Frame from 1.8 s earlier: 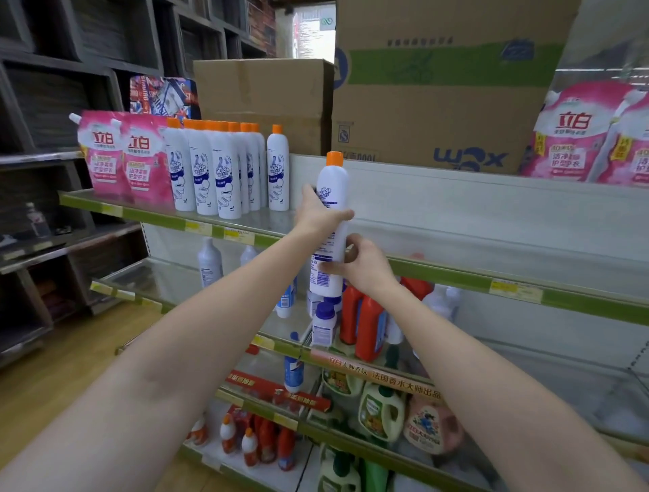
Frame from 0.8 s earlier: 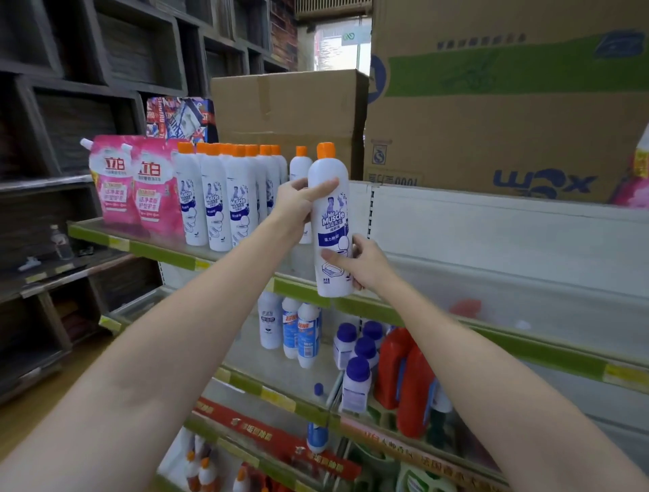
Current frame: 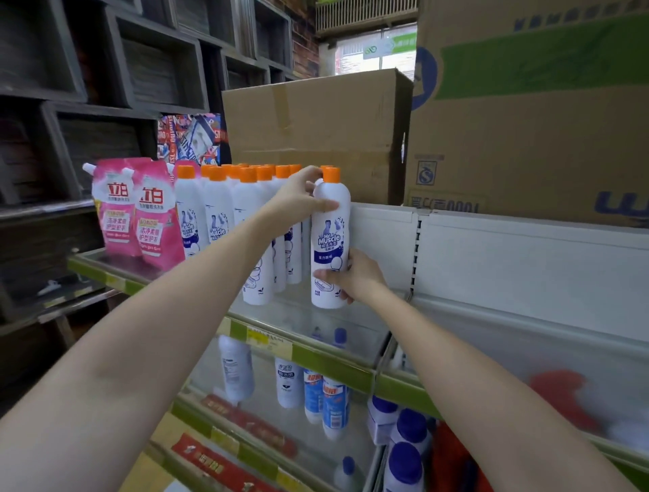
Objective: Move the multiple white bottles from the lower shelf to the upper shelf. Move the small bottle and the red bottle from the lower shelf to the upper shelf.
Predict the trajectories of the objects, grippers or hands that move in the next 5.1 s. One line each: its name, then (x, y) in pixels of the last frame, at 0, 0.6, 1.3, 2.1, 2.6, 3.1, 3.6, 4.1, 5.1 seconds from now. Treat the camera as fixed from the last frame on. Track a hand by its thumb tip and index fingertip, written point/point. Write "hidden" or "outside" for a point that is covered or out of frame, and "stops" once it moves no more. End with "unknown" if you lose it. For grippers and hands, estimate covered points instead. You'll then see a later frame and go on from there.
white bottle with orange cap: (330, 238) (317, 232) (316, 245) stops
left hand: (339, 206)/(328, 178) (313, 204)/(311, 175) (347, 239)/(340, 235) (531, 469)/(527, 455) outside outside outside outside outside
right hand: (316, 272)/(332, 262) (300, 263)/(329, 257) (342, 284)/(349, 281) outside outside outside outside outside outside

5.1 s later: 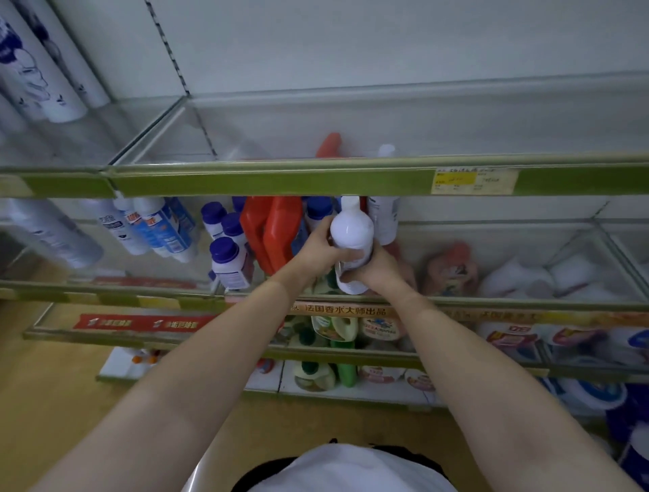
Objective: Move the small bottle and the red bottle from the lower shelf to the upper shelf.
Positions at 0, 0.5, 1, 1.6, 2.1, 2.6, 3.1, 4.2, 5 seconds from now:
white bottle with white cap: (352, 243) (314, 294) (258, 390) (274, 375) (272, 384) (266, 377) (262, 386) (179, 274) (4, 66)
left hand: (362, 256)/(345, 220) (323, 273)/(323, 261) (274, 345)/(283, 347) (284, 339)/(279, 336) (275, 330)/(280, 337) (283, 320)/(270, 316) (271, 320)/(276, 327) (164, 207)/(157, 218) outside
right hand: (338, 278)/(358, 244) (292, 319)/(325, 294) (229, 410)/(257, 391) (253, 405)/(297, 376) (253, 413)/(277, 391) (236, 412)/(257, 386) (235, 424)/(250, 396) (136, 335)/(173, 278) outside/(25, 92)

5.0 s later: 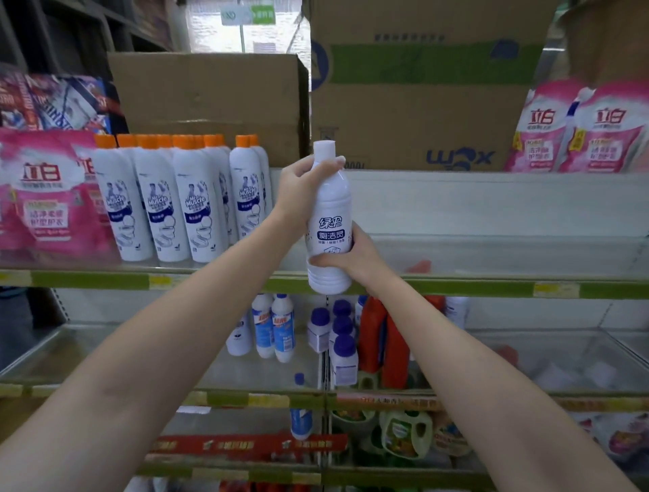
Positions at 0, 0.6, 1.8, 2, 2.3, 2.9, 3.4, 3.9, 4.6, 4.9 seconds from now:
white bottle with white cap: (329, 220) (298, 206) (292, 194) (293, 207) stops
left hand: (342, 166)/(338, 177) (311, 159)/(298, 147) (288, 190)/(293, 163) (292, 201)/(294, 196) (300, 242)/(299, 246) (301, 346)/(296, 351) (408, 347)/(404, 350) (453, 328)/(452, 325) (439, 329)/(437, 317) (438, 332)/(437, 321)
right hand: (311, 262)/(326, 232) (283, 230)/(303, 215) (300, 227)/(309, 223) (309, 241)/(317, 236) (332, 269)/(335, 270) (322, 358)/(325, 361) (427, 361)/(429, 362) (478, 343)/(481, 341) (449, 321)/(462, 310) (450, 324)/(465, 315)

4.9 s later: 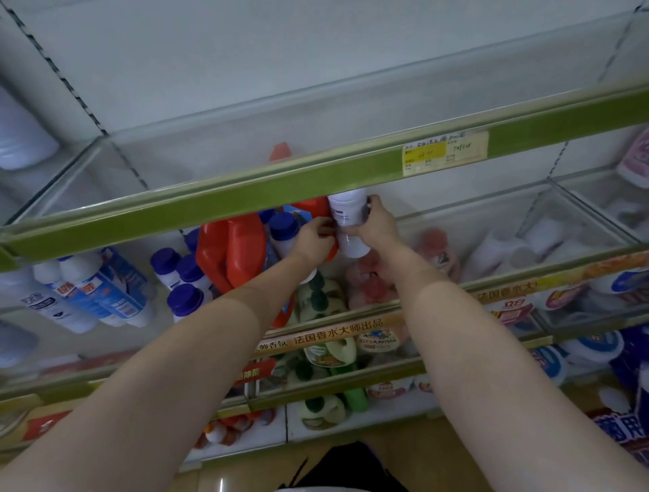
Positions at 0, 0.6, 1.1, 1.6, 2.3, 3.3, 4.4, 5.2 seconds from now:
white bottle with white cap: (350, 218) (333, 248) (324, 264) (333, 339) (333, 350) (311, 349) (299, 355) (204, 309)
left hand: (325, 242)/(327, 227) (354, 240)/(327, 219) (340, 234)/(319, 231) (337, 286)/(327, 302) (331, 298)/(333, 303) (330, 287)/(310, 287) (306, 277)/(303, 284) (220, 247)/(221, 243)
right hand: (340, 228)/(364, 208) (321, 273)/(348, 247) (315, 298)/(344, 262) (317, 377)/(328, 353) (326, 380)/(327, 365) (301, 377)/(296, 359) (297, 383)/(284, 362) (225, 358)/(205, 308)

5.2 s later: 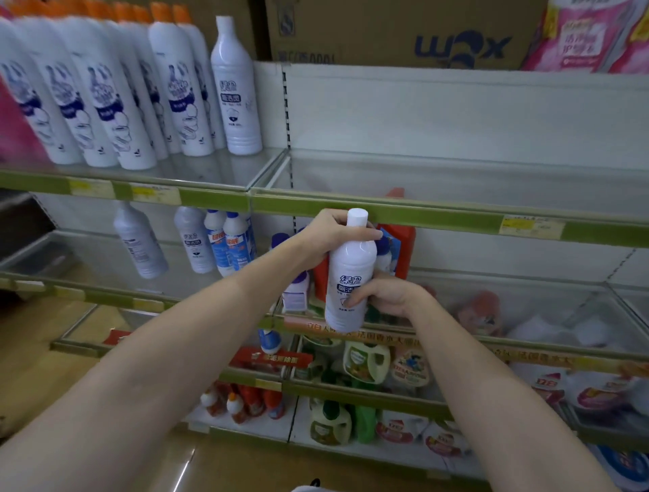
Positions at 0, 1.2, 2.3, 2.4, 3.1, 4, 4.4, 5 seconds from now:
white bottle with white cap: (351, 272) (278, 105) (230, 104) (227, 105) (225, 101) (223, 95) stops
left hand: (377, 239)/(370, 237) (293, 7)/(287, 30) (232, 30)/(227, 59) (230, 30)/(225, 59) (223, 19)/(221, 55) (227, 164)/(222, 172) (230, 259)/(218, 262) (272, 281)/(277, 266)
right hand: (345, 310)/(331, 277) (275, 144)/(266, 129) (203, 149)/(236, 132) (200, 147)/(234, 130) (200, 143)/(235, 133) (252, 192)/(251, 189) (261, 275)/(262, 275) (297, 288)/(300, 286)

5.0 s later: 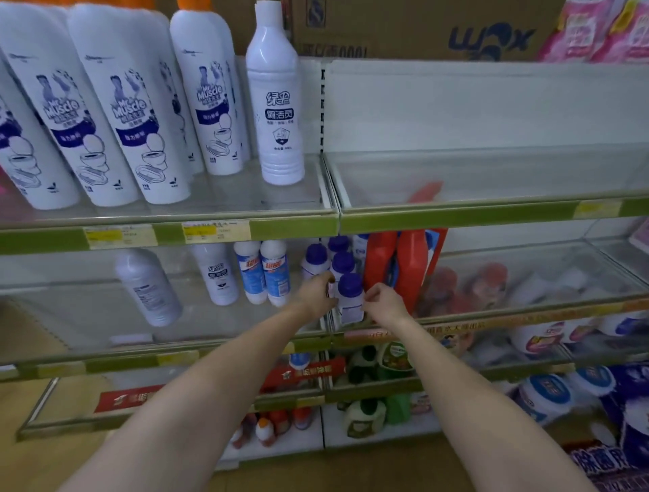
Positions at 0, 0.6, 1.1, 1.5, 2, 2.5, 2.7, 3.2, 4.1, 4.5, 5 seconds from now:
small white bottle with purple cap: (350, 299) (346, 302) (324, 294) (297, 321) (274, 366) (257, 367) (251, 369) (248, 346) (272, 172) (360, 149) (395, 144)
left hand: (336, 300)/(332, 283) (360, 296)/(347, 281) (335, 281)/(321, 270) (289, 277)/(279, 286) (272, 328)/(268, 336) (255, 324)/(262, 330) (251, 326)/(260, 333) (252, 308)/(255, 302) (296, 108)/(271, 107) (393, 97)/(363, 101) (424, 107)/(399, 107)
right hand: (364, 302)/(366, 299) (361, 301)/(365, 296) (351, 285)/(354, 285) (326, 295)/(327, 293) (284, 341)/(291, 335) (279, 356)/(284, 352) (276, 355)/(281, 351) (275, 334)/(278, 334) (335, 183)/(334, 179) (391, 153)/(390, 150) (419, 140)/(417, 141)

